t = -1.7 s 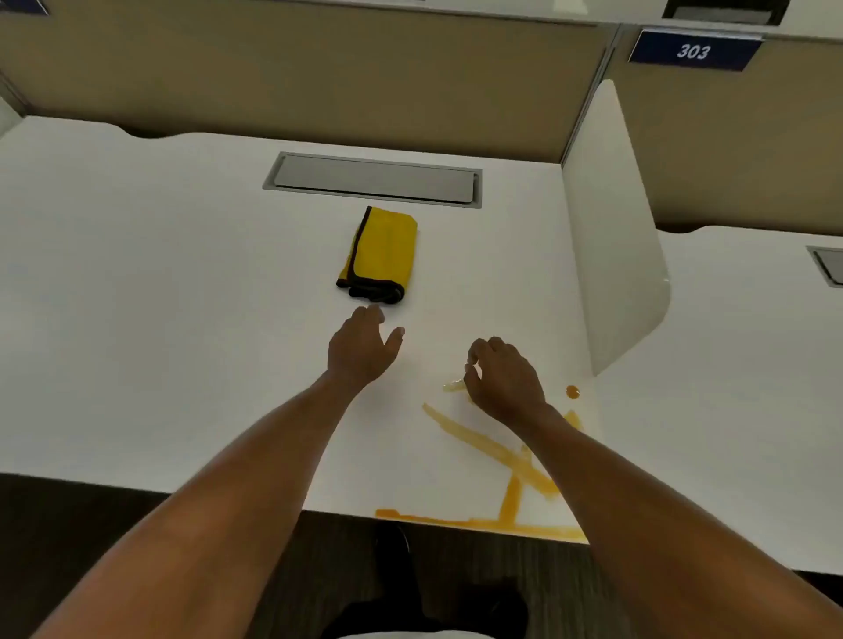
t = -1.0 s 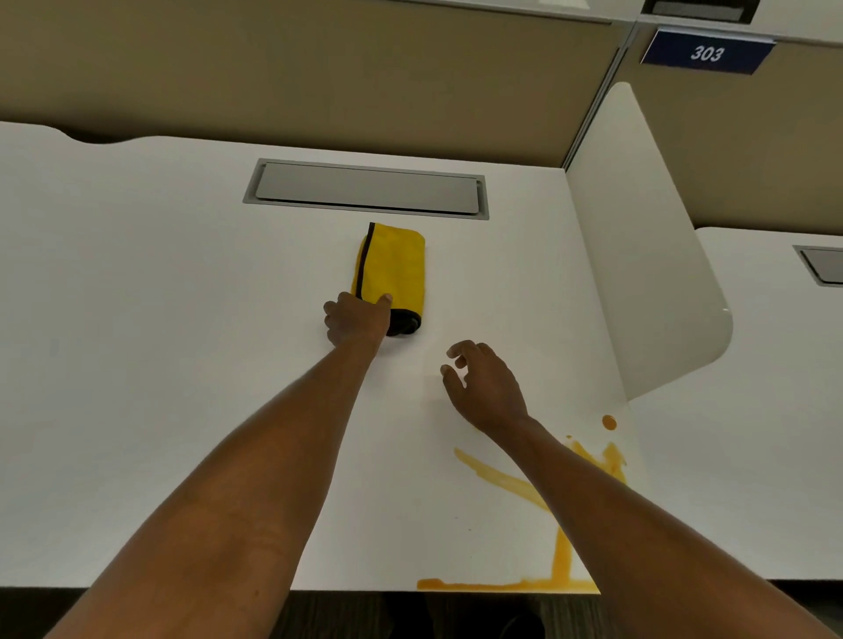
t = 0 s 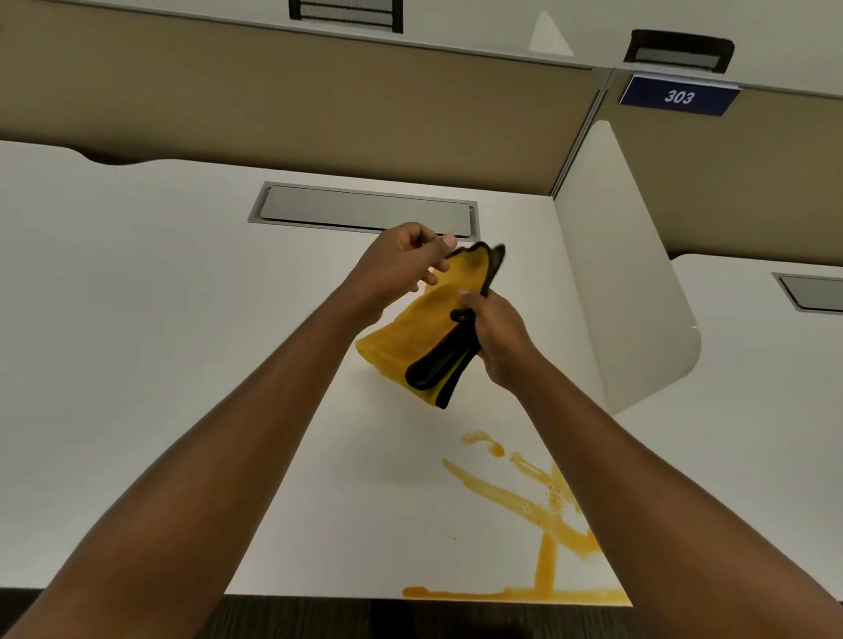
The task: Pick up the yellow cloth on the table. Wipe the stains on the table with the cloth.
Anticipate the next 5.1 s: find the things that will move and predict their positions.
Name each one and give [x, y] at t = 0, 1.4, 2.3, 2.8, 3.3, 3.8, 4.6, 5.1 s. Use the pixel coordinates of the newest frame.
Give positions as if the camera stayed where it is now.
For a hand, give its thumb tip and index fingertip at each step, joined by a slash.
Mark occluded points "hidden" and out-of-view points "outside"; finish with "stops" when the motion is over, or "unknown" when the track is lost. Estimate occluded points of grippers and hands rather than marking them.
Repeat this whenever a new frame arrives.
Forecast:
yellow cloth with black trim: [432, 327] [550, 430] [504, 397] [527, 477] [495, 476] [497, 397] [508, 464] [538, 416]
left hand: [450, 240]/[443, 254] [462, 432]/[439, 438] [361, 476]/[325, 462] stops
right hand: [463, 292]/[456, 293] [556, 371]/[585, 325] [498, 393]/[502, 367] [513, 473]/[504, 440] [487, 484]/[463, 458] [456, 421]/[465, 384] [493, 487]/[478, 452] [514, 425]/[509, 390]

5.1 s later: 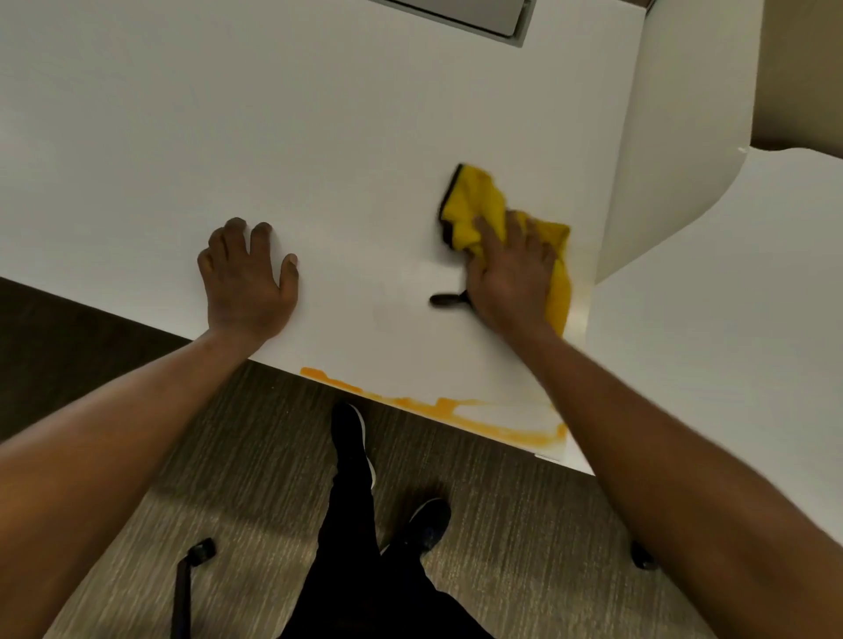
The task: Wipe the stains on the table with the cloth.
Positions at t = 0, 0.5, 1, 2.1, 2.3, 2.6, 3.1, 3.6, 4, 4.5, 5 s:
yellow cloth with black trim: [503, 248] [534, 234] [504, 273] [441, 265] [494, 294] [464, 225] [545, 350] [345, 313] [534, 371] [314, 351] [315, 351]
left hand: [286, 259]/[260, 235] [287, 260]/[260, 235] [286, 261]/[260, 234] [286, 260]/[259, 233] [285, 260]/[260, 234] [284, 260]/[259, 234] [277, 262]/[259, 237] [262, 261]/[256, 233] [249, 276]/[252, 239] [244, 278]/[249, 242] [254, 278]/[252, 249]
right hand: [476, 256]/[484, 219] [506, 238]/[530, 194] [491, 287]/[480, 240] [423, 295]/[416, 261] [481, 299]/[471, 264] [432, 235]/[439, 202] [513, 360]/[509, 320] [306, 332]/[314, 292] [502, 372]/[520, 337] [303, 387]/[271, 346] [283, 391]/[291, 383]

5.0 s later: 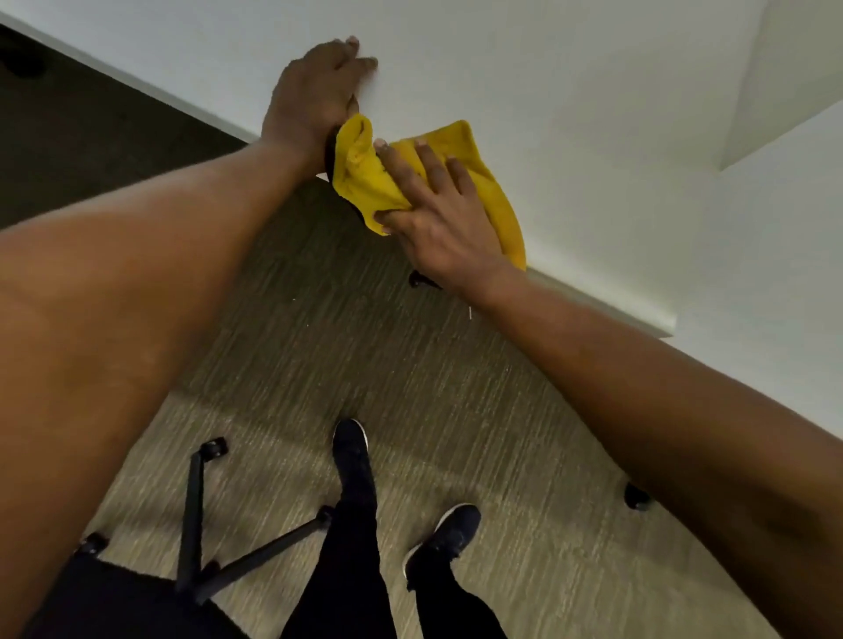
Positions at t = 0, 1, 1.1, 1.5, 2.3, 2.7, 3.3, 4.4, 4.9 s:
yellow cloth with black trim: [428, 191] [439, 193] [447, 200] [640, 298] [440, 195] [618, 282] [665, 317] [651, 310] [664, 266]
left hand: [373, 95]/[365, 69] [351, 90]/[356, 74] [353, 94]/[357, 74] [354, 100]/[359, 66] [345, 102]/[351, 67] [411, 138]/[401, 103] [634, 239]/[614, 200] [637, 237]/[616, 188] [631, 236]/[615, 189]
right hand: [391, 230]/[391, 230] [397, 225]/[388, 227] [423, 236]/[410, 237] [610, 327]/[593, 319] [408, 229]/[400, 230] [596, 317]/[575, 311] [670, 336]/[651, 323] [690, 270]/[671, 270] [694, 244]/[695, 234]

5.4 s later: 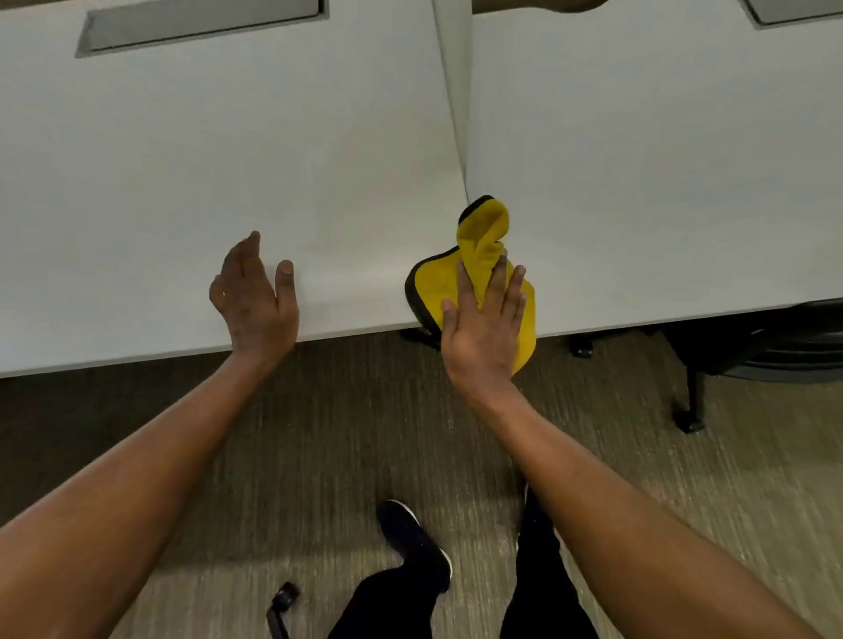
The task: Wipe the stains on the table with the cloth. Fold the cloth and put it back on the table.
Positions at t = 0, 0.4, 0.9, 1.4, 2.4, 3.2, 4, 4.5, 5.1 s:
yellow cloth with black trim: [474, 290] [427, 258] [352, 123] [369, 214] [402, 167] [426, 329] [391, 339] [270, 240] [124, 136]
left hand: [281, 265]/[252, 238] [222, 283]/[200, 265] [216, 286]/[200, 264] [218, 281]/[193, 261] [217, 284]/[197, 263] [357, 373]/[349, 359] [319, 275]/[345, 273] [183, 211]/[232, 256] [88, 141]/[57, 119]
right hand: [450, 301]/[467, 266] [392, 267]/[386, 235] [324, 138]/[331, 112] [353, 230]/[339, 207] [383, 178]/[385, 146] [413, 337]/[405, 292] [454, 234]/[438, 261] [259, 154]/[276, 166] [177, 109]/[230, 100]

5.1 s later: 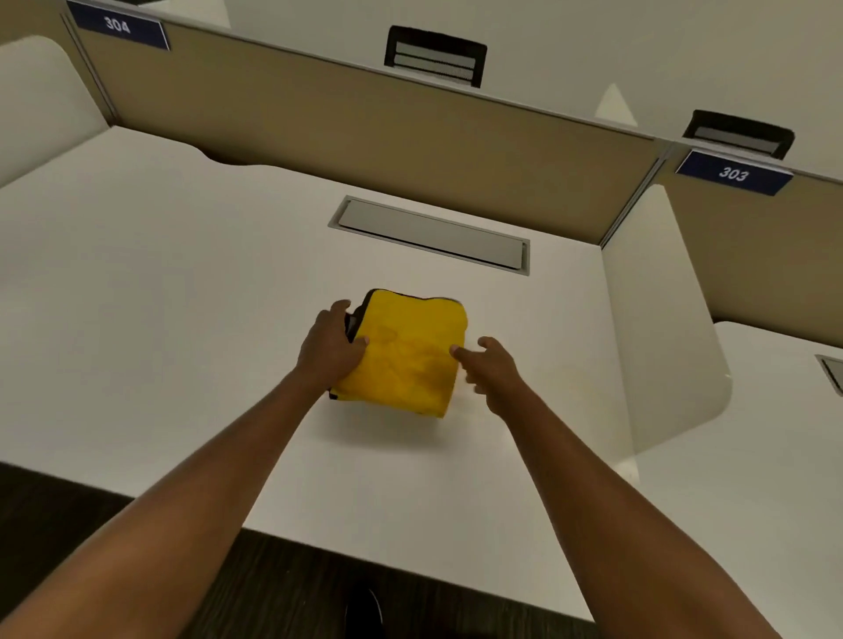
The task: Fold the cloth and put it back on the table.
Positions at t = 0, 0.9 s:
left hand: [367, 340]/[346, 310] [446, 431]/[419, 397]
right hand: [451, 348]/[476, 342] [537, 464]/[547, 434]

